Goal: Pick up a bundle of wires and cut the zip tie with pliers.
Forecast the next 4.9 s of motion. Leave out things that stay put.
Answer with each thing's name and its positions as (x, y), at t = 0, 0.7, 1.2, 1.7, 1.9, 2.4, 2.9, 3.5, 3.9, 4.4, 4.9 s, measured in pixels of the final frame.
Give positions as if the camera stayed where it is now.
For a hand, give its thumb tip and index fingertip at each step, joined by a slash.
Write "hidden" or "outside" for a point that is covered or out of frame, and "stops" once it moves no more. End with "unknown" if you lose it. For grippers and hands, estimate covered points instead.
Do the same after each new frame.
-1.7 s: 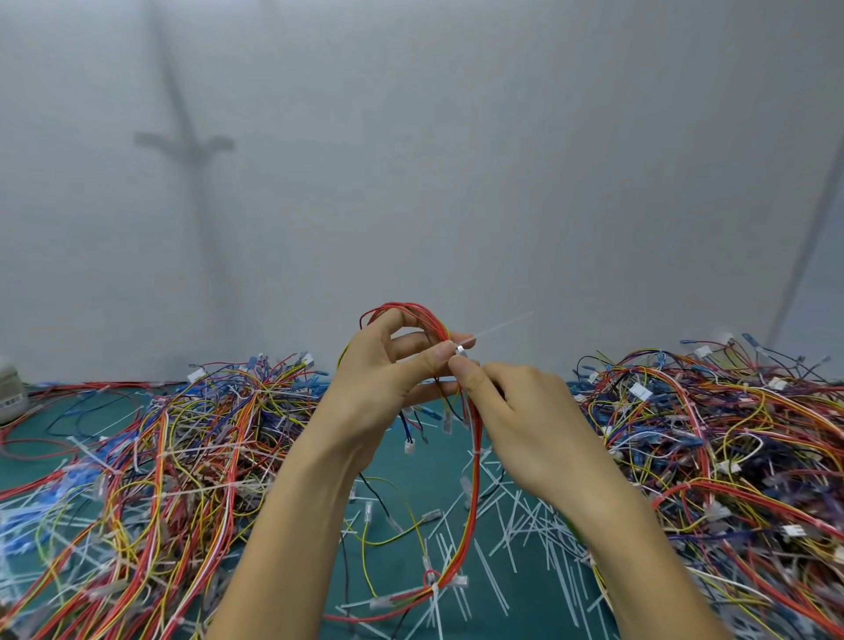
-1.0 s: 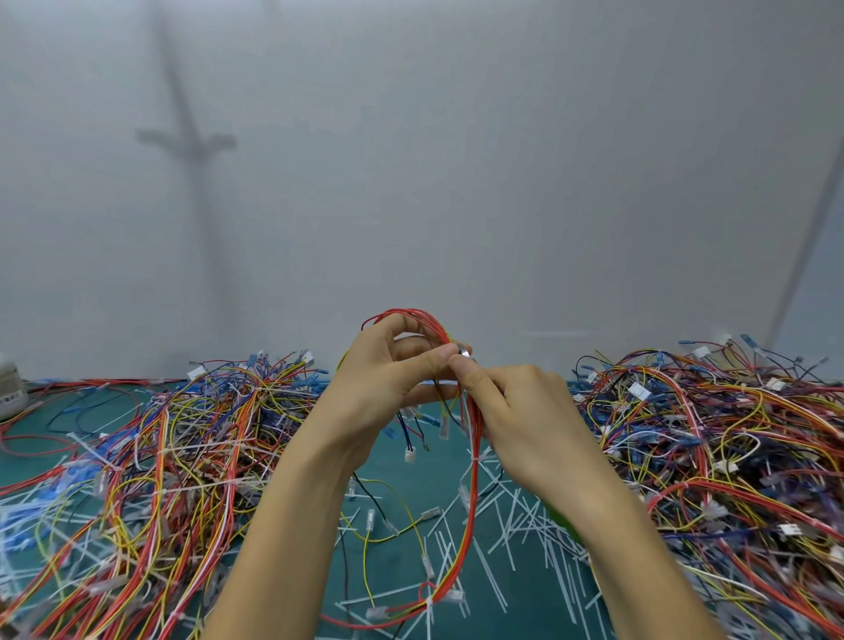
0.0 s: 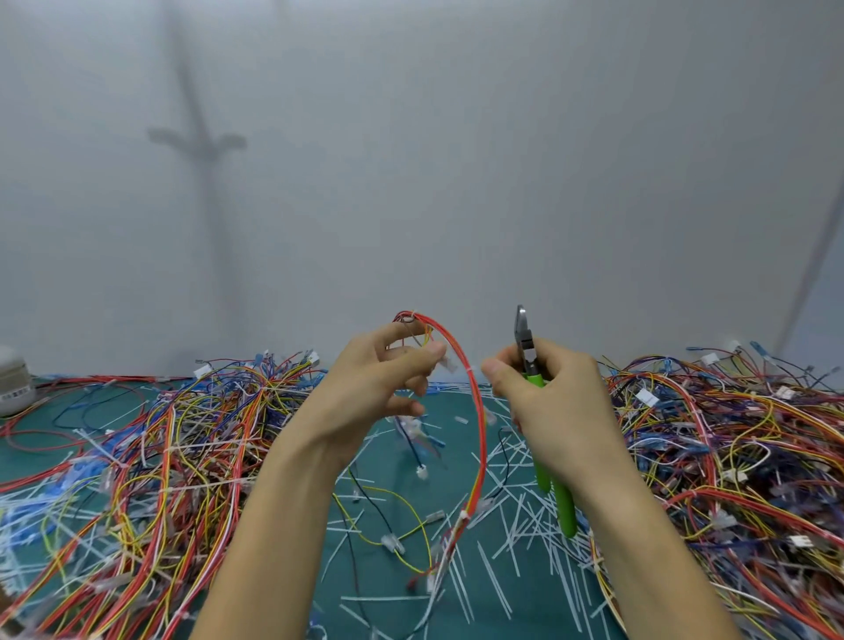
green-handled cutting pliers: (537, 389) (534, 394) (539, 498) (504, 456) (502, 456) (490, 436) (493, 436) (501, 408) (531, 388) (544, 389) (530, 390)
multicolored wire bundle: (462, 359) (451, 364) (445, 347) (448, 345) (452, 345) (453, 345) (453, 344) (438, 338) (462, 329) (458, 319) (432, 324)
left hand: (448, 344)/(445, 333) (455, 355)/(446, 313) (451, 345)/(425, 285) (455, 342)/(428, 278) (455, 346)/(429, 281) (458, 346)/(429, 281) (457, 346)/(428, 282) (440, 334)/(385, 280) (475, 368)/(480, 390) (494, 392)/(496, 389) (472, 364)/(476, 348)
right hand: (484, 359)/(494, 381) (488, 350)/(495, 355) (476, 347)/(474, 424) (469, 345)/(468, 425) (469, 346)/(471, 424) (468, 343)/(465, 425) (469, 340)/(476, 433) (437, 392)/(451, 413) (474, 353)/(479, 364) (511, 323)/(497, 358) (467, 345)/(470, 372)

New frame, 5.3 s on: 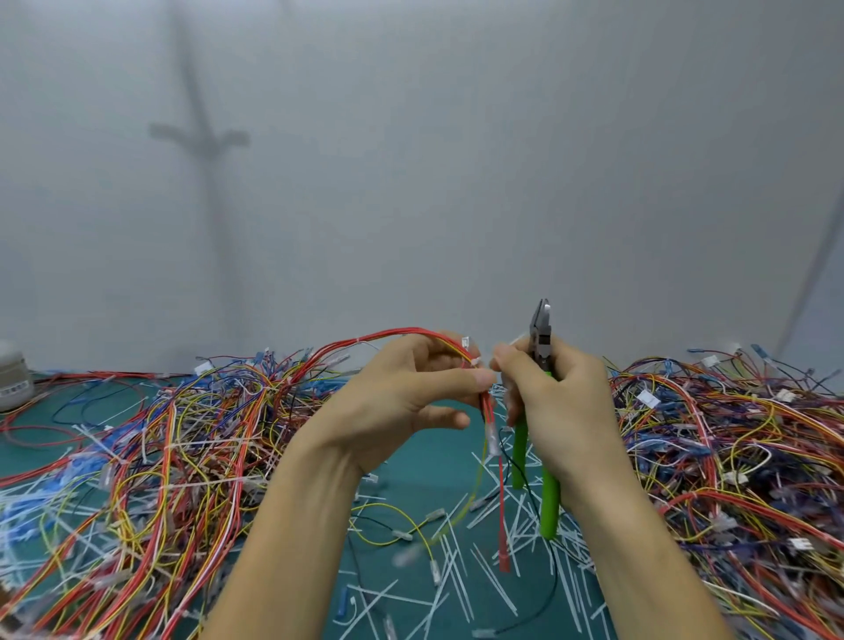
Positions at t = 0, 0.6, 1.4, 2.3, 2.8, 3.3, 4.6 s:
green-handled cutting pliers: (539, 385) (571, 509) (576, 519) (565, 388) (597, 382) stops
multicolored wire bundle: (433, 335) (430, 320) (429, 319) (453, 332) (491, 313) (496, 314) (500, 319)
left hand: (494, 377)/(491, 359) (462, 345)/(470, 342) (464, 353)/(474, 340) (513, 394)/(529, 377) (529, 436)/(532, 452) (462, 380)/(465, 412) (449, 354)/(463, 345)
right hand: (498, 343)/(500, 376) (478, 354)/(479, 418) (478, 347)/(492, 423) (499, 346)/(513, 356) (564, 323)/(563, 328) (575, 320)/(576, 326) (560, 323)/(567, 327)

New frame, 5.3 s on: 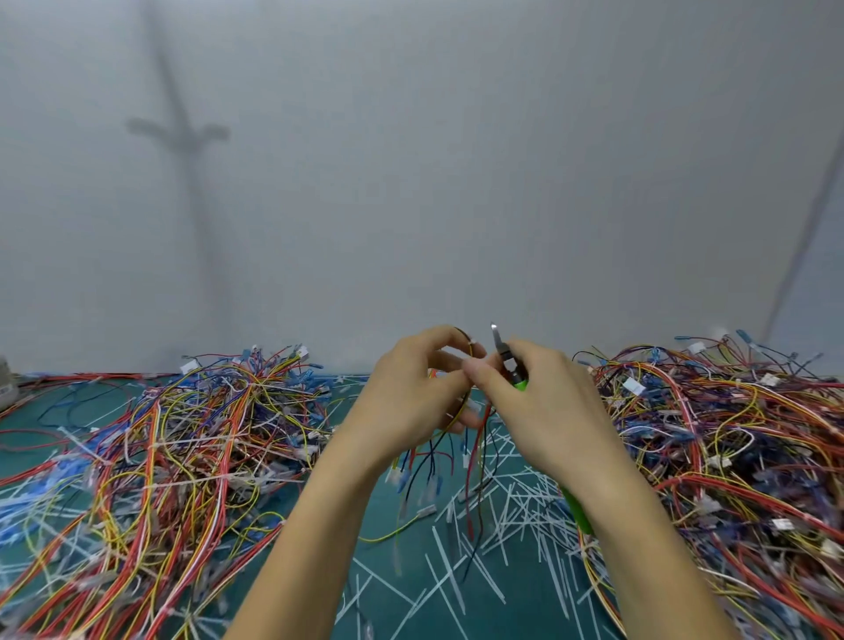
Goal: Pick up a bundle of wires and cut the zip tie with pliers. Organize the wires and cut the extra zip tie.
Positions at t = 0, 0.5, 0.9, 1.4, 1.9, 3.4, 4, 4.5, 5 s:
green-handled cutting pliers: (520, 385) (539, 371) (573, 357) (554, 361) (545, 371) (523, 522) stops
multicolored wire bundle: (468, 376) (469, 362) (501, 345) (490, 345) (482, 300) (505, 333) (499, 395) (429, 392) (514, 407)
left hand: (474, 367)/(481, 362) (468, 348)/(476, 354) (439, 364)/(443, 395) (483, 361)/(492, 374) (442, 316)/(450, 321) (407, 334)/(432, 328) (396, 391)/(435, 366) (435, 344)/(447, 339) (504, 381)/(511, 373)
right hand: (466, 352)/(483, 376) (484, 343)/(490, 352) (542, 304)/(529, 302) (519, 311)/(500, 307) (503, 322)/(495, 303) (537, 376)/(510, 386) (476, 374)/(476, 351) (443, 433)/(427, 441) (497, 312)/(502, 308)

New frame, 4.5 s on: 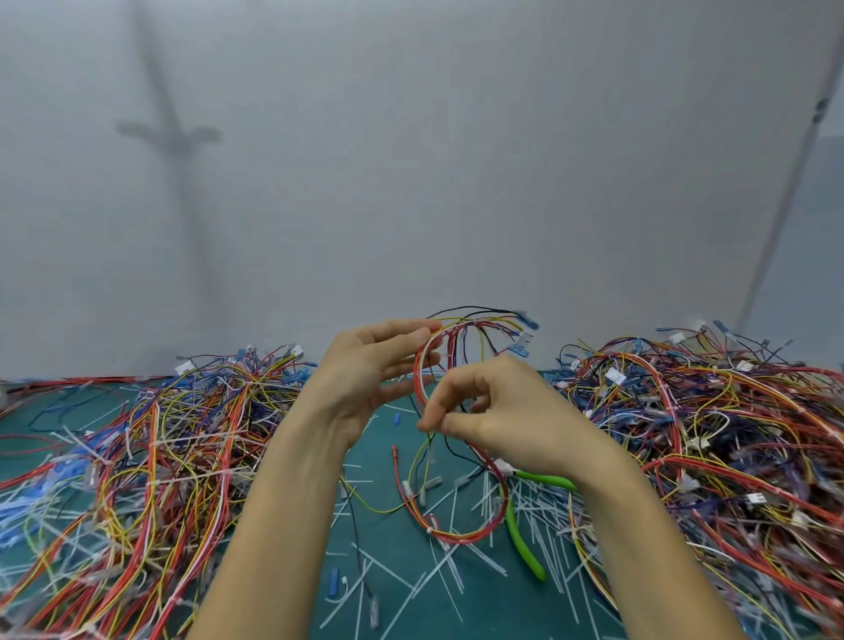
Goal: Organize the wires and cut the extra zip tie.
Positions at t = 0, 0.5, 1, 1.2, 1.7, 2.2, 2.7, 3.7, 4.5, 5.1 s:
multicolored wire bundle: (425, 383) (506, 394) (532, 342) (527, 341) (563, 346) (608, 343) (600, 337) (490, 360) (386, 307) (421, 284)
left hand: (430, 337)/(441, 332) (495, 369)/(502, 362) (441, 309)/(436, 291) (462, 315)/(459, 291) (435, 330)/(436, 299) (408, 345)/(395, 304) (549, 384)/(483, 261) (501, 364)/(500, 351) (315, 244)/(307, 242) (320, 280)/(328, 273)
right hand: (439, 421)/(424, 428) (488, 305)/(492, 301) (521, 297)/(510, 259) (519, 296)/(499, 262) (544, 281)/(539, 272) (616, 259)/(613, 243) (612, 263)/(606, 251) (493, 295)/(511, 265) (452, 426)/(447, 417) (526, 322)/(505, 328)

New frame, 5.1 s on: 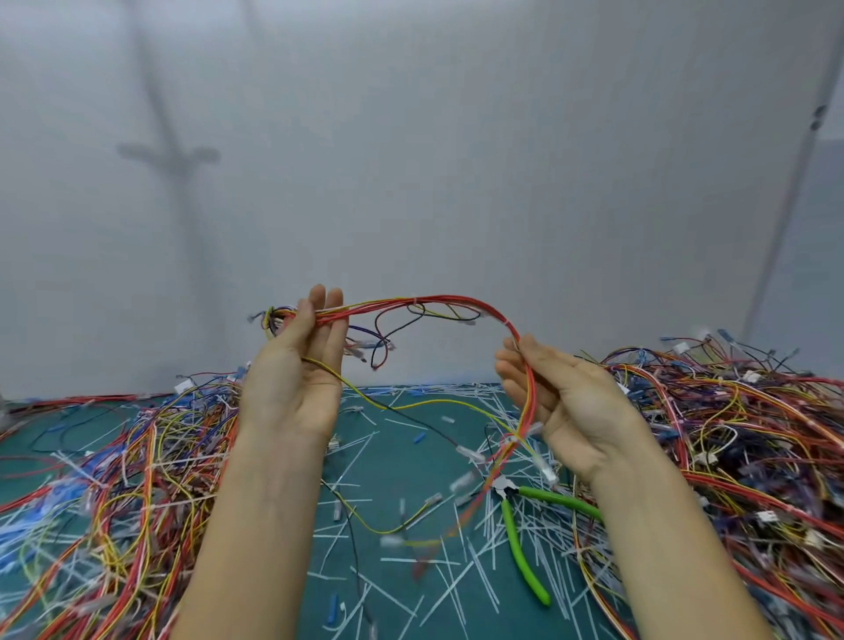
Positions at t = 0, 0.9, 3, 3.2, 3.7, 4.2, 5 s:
multicolored wire bundle: (415, 302) (420, 320) hidden hidden hidden hidden hidden
left hand: (314, 300)/(322, 293) (330, 296)/(334, 292) (387, 369)/(390, 364) (323, 371)/(310, 361) (241, 427)/(234, 436) (282, 396)/(265, 402) (427, 400)/(429, 380)
right hand: (522, 339)/(501, 345) (511, 351)/(490, 353) (452, 373)/(449, 331) (433, 387)/(430, 343) (415, 380)/(406, 344) (398, 417)/(394, 394) (434, 349)/(413, 367)

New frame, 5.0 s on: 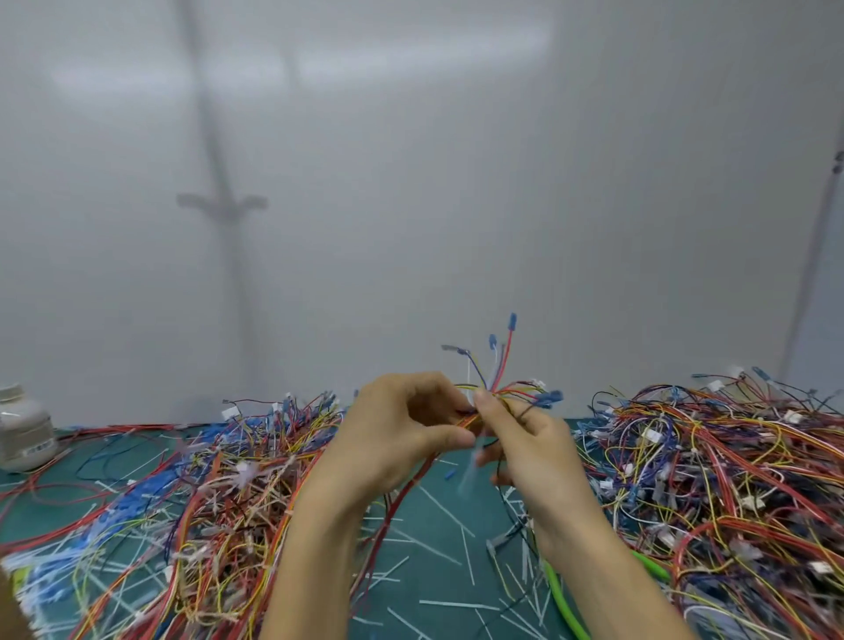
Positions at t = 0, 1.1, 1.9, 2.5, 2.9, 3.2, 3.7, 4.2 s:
multicolored wire bundle: (435, 451) (455, 460) (484, 471) (471, 465) (472, 466) (466, 470) (448, 474) (454, 474)
multicolored wire bundle: hidden (350, 457) (311, 433) hidden hidden hidden hidden hidden
left hand: (471, 438)/(474, 418) (373, 389)/(359, 376) (273, 369)/(263, 362) (465, 409)/(473, 398) (410, 348)/(430, 346) (411, 332)/(429, 333) (423, 335)/(439, 363) (421, 340)/(412, 373)
right hand: (476, 387)/(458, 404) (469, 403)/(470, 423) (493, 433)/(524, 411) (465, 418)/(507, 361) (465, 414)/(552, 343) (461, 426)/(504, 382) (476, 444)/(446, 413) (479, 452)/(443, 407)

